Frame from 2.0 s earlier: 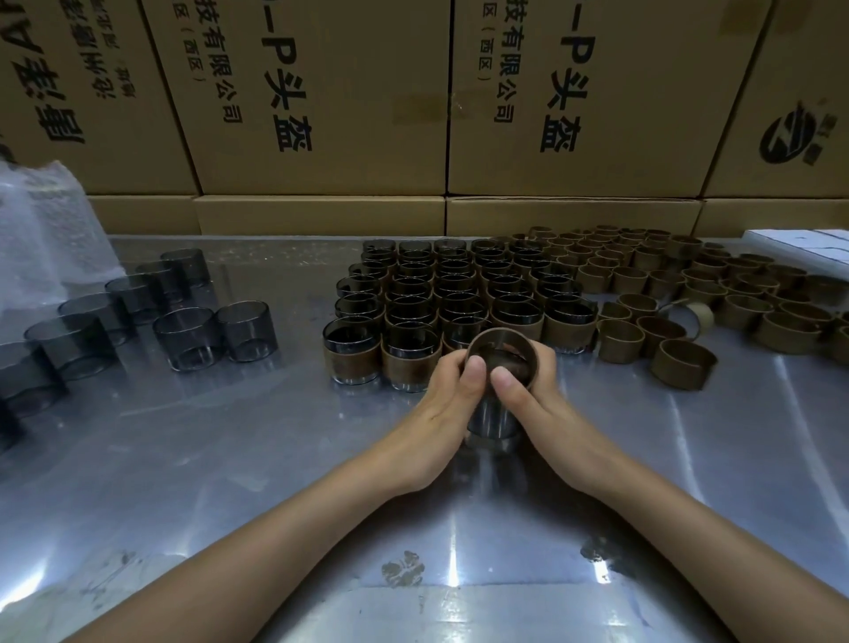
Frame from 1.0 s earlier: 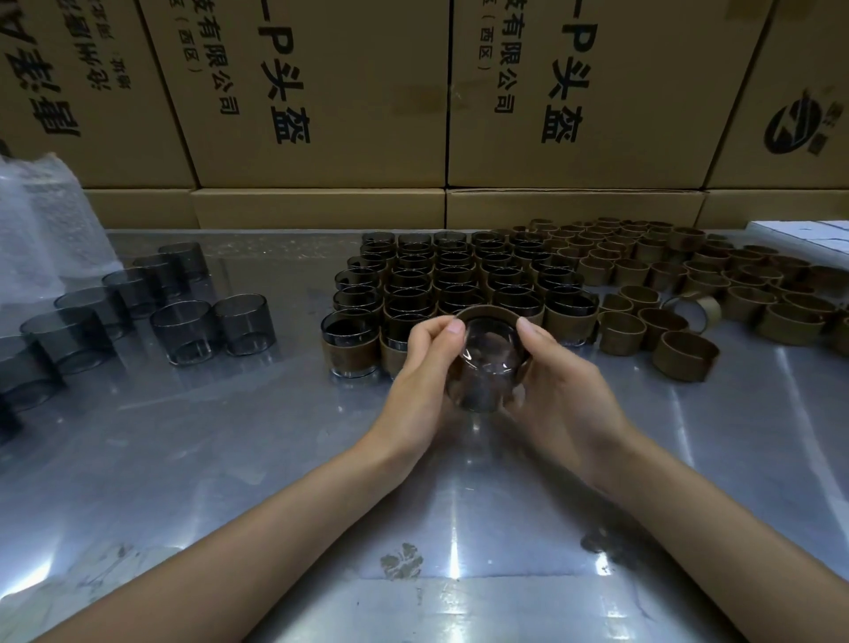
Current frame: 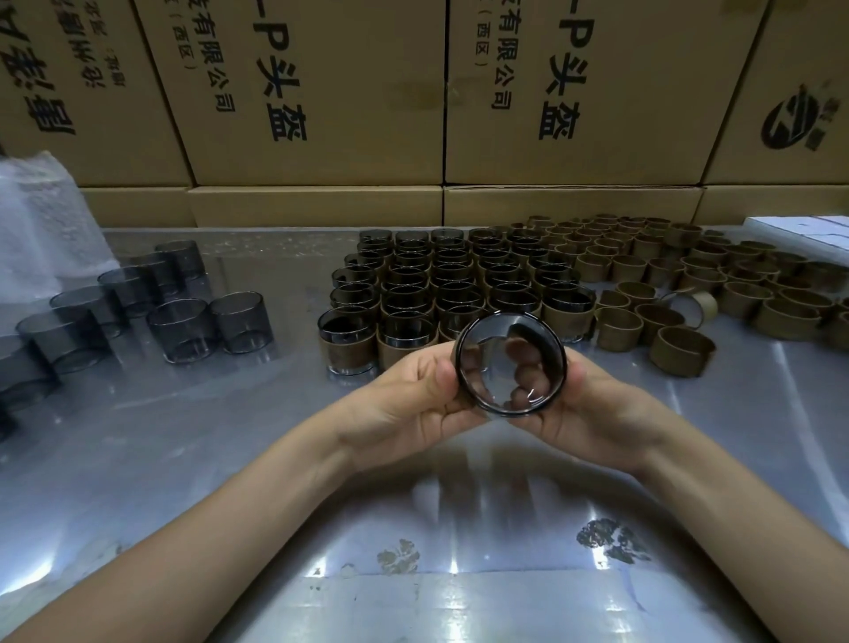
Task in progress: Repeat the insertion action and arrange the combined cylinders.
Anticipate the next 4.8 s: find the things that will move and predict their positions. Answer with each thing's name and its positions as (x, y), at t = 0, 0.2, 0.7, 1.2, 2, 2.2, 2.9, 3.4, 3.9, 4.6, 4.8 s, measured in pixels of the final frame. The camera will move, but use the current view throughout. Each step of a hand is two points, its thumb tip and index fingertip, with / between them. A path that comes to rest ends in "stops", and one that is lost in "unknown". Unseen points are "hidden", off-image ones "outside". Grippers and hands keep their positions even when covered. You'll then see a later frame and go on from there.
smoky black glass cup: (509, 363) (509, 356) (550, 336) (531, 345) (532, 338) stops
brown sleeve ring: (509, 361) (505, 352) (547, 332) (529, 352) stops
smoky black glass cup: (241, 322) (241, 322) (241, 322) (243, 319) (437, 291) (500, 349) (499, 403) (499, 402) (493, 398) (484, 401) (487, 403)
brown sleeve ring: (617, 330) (617, 330) (617, 330) (617, 330) (617, 330) (617, 330) (617, 330) (616, 329) (544, 322) (487, 357) (490, 360)
left hand: (478, 361)/(530, 350) (474, 351)/(514, 343) (382, 276)/(396, 269) (265, 329)/(241, 300) (403, 285)/(415, 290) (463, 334)/(484, 350) (471, 408)/(483, 366) (485, 406)/(490, 367) (483, 400)/(486, 364) (477, 376)/(489, 356) (476, 381)/(488, 354)
right hand: (518, 355)/(463, 335) (558, 348)/(469, 340) (544, 332)/(561, 325) (526, 353)/(526, 322) (466, 382)/(507, 287) (465, 380)/(494, 303) (527, 327)/(517, 322) (614, 337)/(619, 312) (541, 330)/(557, 345) (495, 375)/(490, 350) (492, 385)/(496, 322)

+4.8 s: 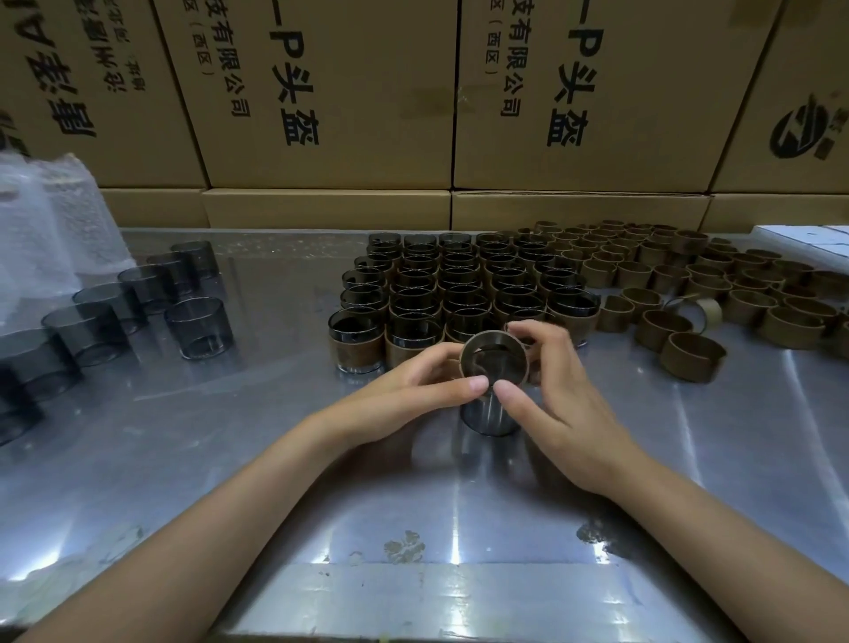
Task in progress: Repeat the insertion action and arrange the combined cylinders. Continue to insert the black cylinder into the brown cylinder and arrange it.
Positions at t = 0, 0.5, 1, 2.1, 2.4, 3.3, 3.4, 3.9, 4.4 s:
smoky black glass cup: (491, 400) (494, 391) (493, 369) (504, 345) (514, 360) (504, 399) (505, 399) (610, 333) (588, 344)
brown sleeve ring: (495, 361) (499, 342) (495, 331) (504, 344) (514, 358) (505, 378) (505, 378) (606, 334) (585, 353)
left hand: (481, 381)/(493, 355) (483, 348)/(506, 344) (467, 324)/(491, 331) (476, 342)/(500, 346) (475, 348)/(517, 350) (472, 323)/(488, 381) (474, 326)/(491, 382) (305, 299)/(280, 265) (236, 333)/(195, 315)
right hand: (497, 384)/(501, 325) (471, 355)/(481, 322) (498, 327)/(507, 299) (541, 375)/(485, 348) (567, 400)/(483, 357) (537, 324)/(510, 377) (537, 321)/(511, 376) (609, 305)/(613, 315) (592, 330)/(588, 334)

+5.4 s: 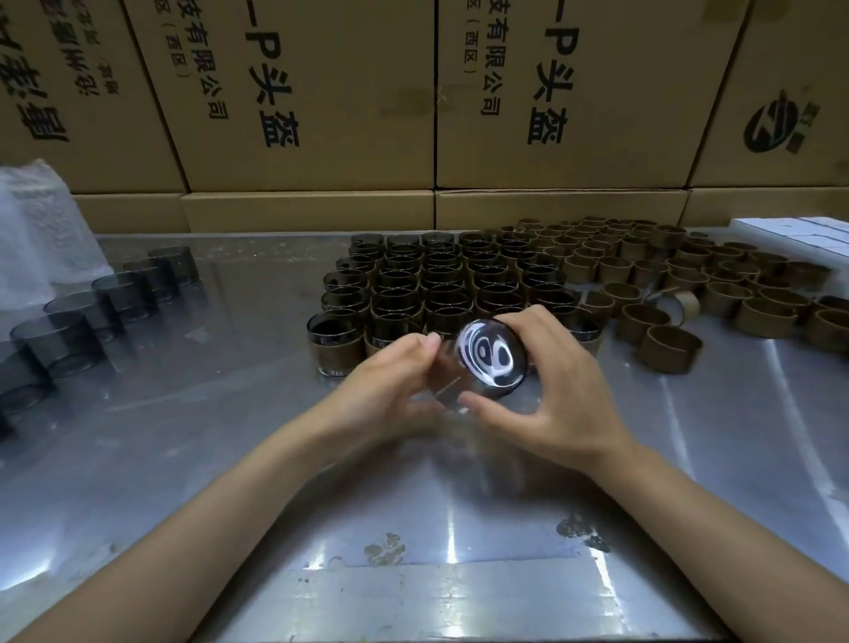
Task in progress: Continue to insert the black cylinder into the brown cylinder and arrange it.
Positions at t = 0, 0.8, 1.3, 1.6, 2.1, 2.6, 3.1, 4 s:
smoky black glass cup: (480, 361) (481, 408) (479, 408) (470, 416) (468, 415) (460, 405) (461, 402) (463, 370)
brown sleeve ring: (669, 349) (669, 340) (623, 299) (490, 373) (475, 366) (468, 362) (468, 365) (468, 344)
left hand: (440, 338)/(457, 361) (430, 376)/(462, 373) (428, 367)/(456, 369) (441, 344)/(476, 346) (463, 370)/(491, 364) (452, 348)/(484, 344) (465, 369)/(482, 341) (440, 338)/(477, 341)
right hand: (456, 390)/(483, 333) (640, 315)/(636, 298) (607, 297)/(616, 294) (464, 377)/(485, 382) (489, 371)/(474, 374) (476, 368)/(454, 345) (481, 369)/(465, 342) (501, 353)/(465, 340)

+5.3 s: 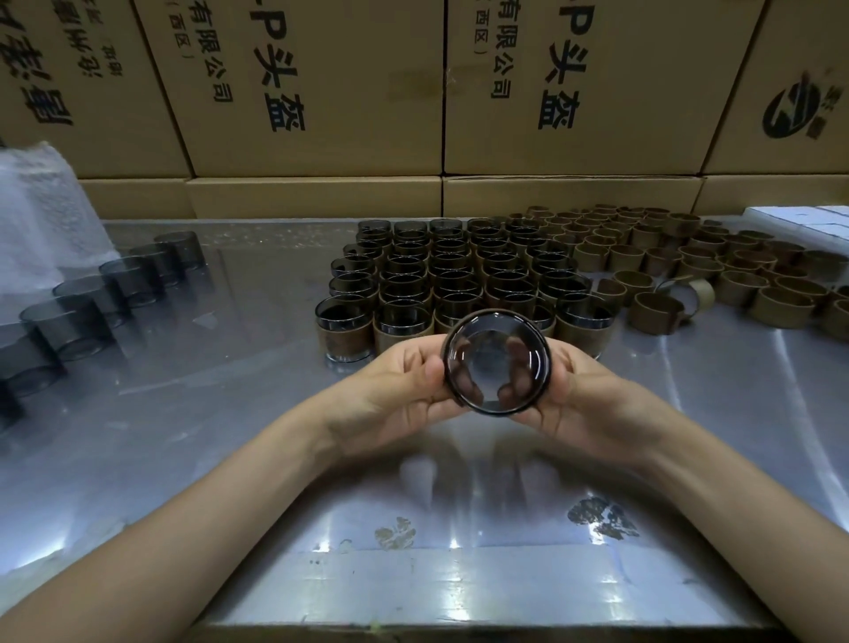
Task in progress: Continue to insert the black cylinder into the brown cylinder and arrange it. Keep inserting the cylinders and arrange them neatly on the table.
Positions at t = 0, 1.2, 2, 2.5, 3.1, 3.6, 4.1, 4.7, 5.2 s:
smoky black glass cup: (496, 362) (482, 396) (592, 359) (602, 358) (615, 345) (615, 345) (600, 348) (613, 350) (614, 352)
brown sleeve ring: (496, 359) (482, 373) (584, 369) (592, 368) (611, 361) hidden hidden (606, 360) (607, 364)
smoky black glass cup: (8, 403) (8, 403) (8, 403) (8, 403) (8, 403) (8, 403) (8, 403) (8, 403) (162, 379)
left hand: (465, 355)/(510, 342) (447, 305)/(461, 385) (433, 340)/(412, 280) (433, 354)/(416, 290) (446, 347)/(430, 288) (445, 345)/(429, 287) (449, 341)/(425, 279) (118, 382)/(21, 347) (177, 387)/(179, 383)
right hand: (545, 376)/(469, 347) (510, 310)/(489, 379) (562, 370)/(597, 307) (585, 365)/(583, 314) (462, 342)/(482, 277) (490, 334)/(489, 279) (554, 308)/(588, 276) (589, 326)/(608, 302) (584, 328)/(607, 298)

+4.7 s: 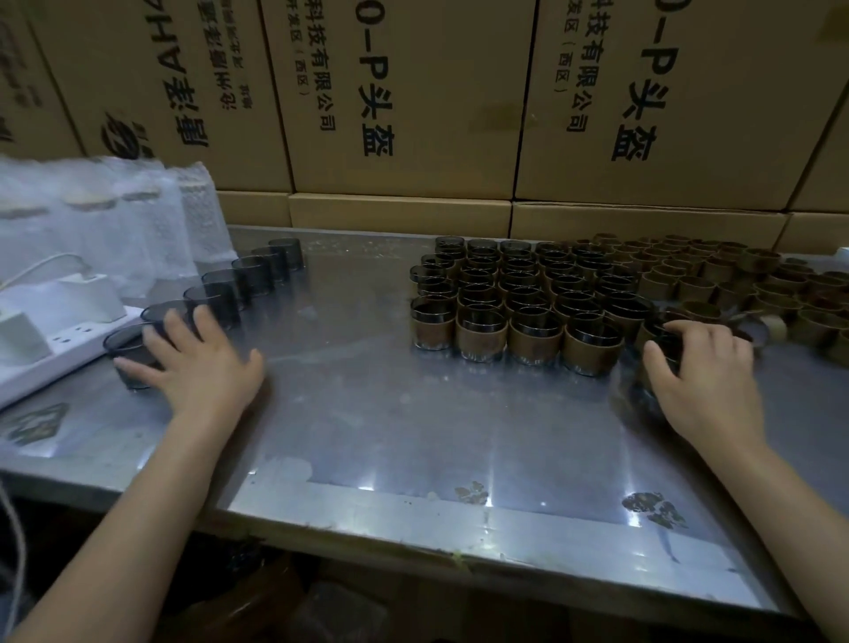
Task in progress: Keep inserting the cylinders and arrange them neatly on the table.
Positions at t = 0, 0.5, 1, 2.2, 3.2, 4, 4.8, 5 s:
brown sleeve ring: (666, 377) (667, 379) (688, 386) stops
smoky black glass cup: (138, 358) (274, 356) (530, 388) (547, 390) (541, 390) (546, 382) (555, 373) (555, 373)
brown sleeve ring: (725, 340) (725, 340) (725, 340) (733, 346) (560, 349) (554, 348) stops
left hand: (252, 352)/(193, 317) (299, 359)/(298, 357) (536, 379)/(555, 362) (566, 399)/(539, 346) (531, 388)/(553, 344) (540, 346)/(544, 332) (537, 324)/(560, 327) (532, 328)/(556, 335)
right hand: (652, 345)/(672, 325) (647, 346)/(671, 322) (516, 428)/(536, 358) (732, 341)/(736, 327) (551, 363)/(568, 365) (571, 347)/(556, 340) (583, 335)/(541, 342) (580, 334)/(545, 339)

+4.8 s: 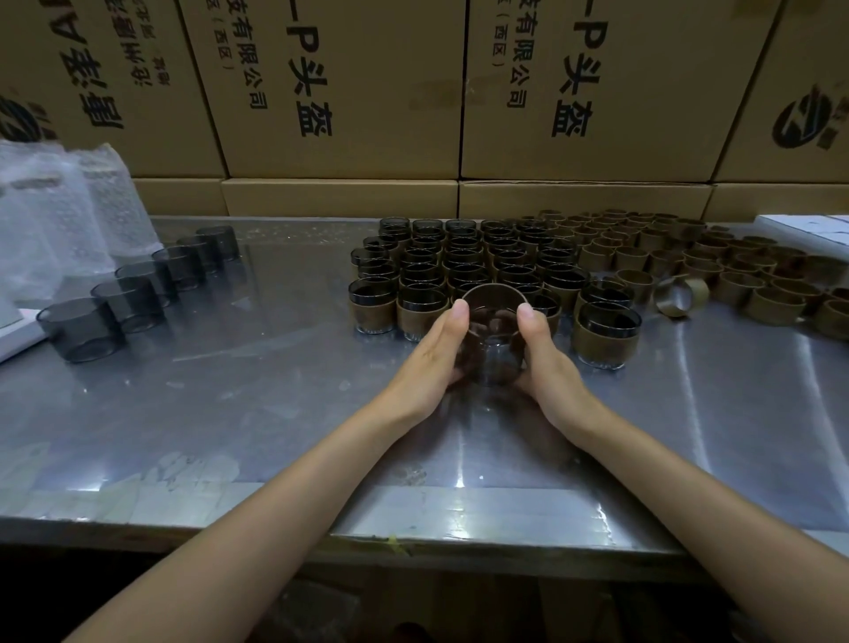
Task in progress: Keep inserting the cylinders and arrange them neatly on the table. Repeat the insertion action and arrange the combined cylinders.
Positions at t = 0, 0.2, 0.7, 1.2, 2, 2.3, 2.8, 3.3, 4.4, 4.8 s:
brown sleeve ring: (494, 316) (493, 316) (490, 320) (508, 351) (493, 362) (491, 363) (487, 357) (487, 357) hidden hidden
smoky black glass cup: (81, 329) (81, 329) (81, 329) (81, 329) (81, 329) (81, 329) (81, 329) (71, 330) (468, 353) (476, 376)
left hand: (469, 298)/(496, 301) (466, 303)/(493, 309) (468, 308)/(466, 308) (482, 335)/(523, 338) (468, 310)/(475, 357) (483, 332)/(493, 344) (351, 310)/(340, 282) (136, 344)/(84, 320) (446, 311)/(458, 336) (433, 338)/(458, 338)
right hand: (515, 307)/(481, 318) (515, 307)/(483, 314) (516, 321)/(477, 323) (554, 371)/(488, 344) (509, 332)/(504, 346) (505, 346)/(500, 348) (514, 333)/(513, 303) (511, 333)/(515, 305) (458, 384)/(482, 319) (461, 374)/(474, 328)

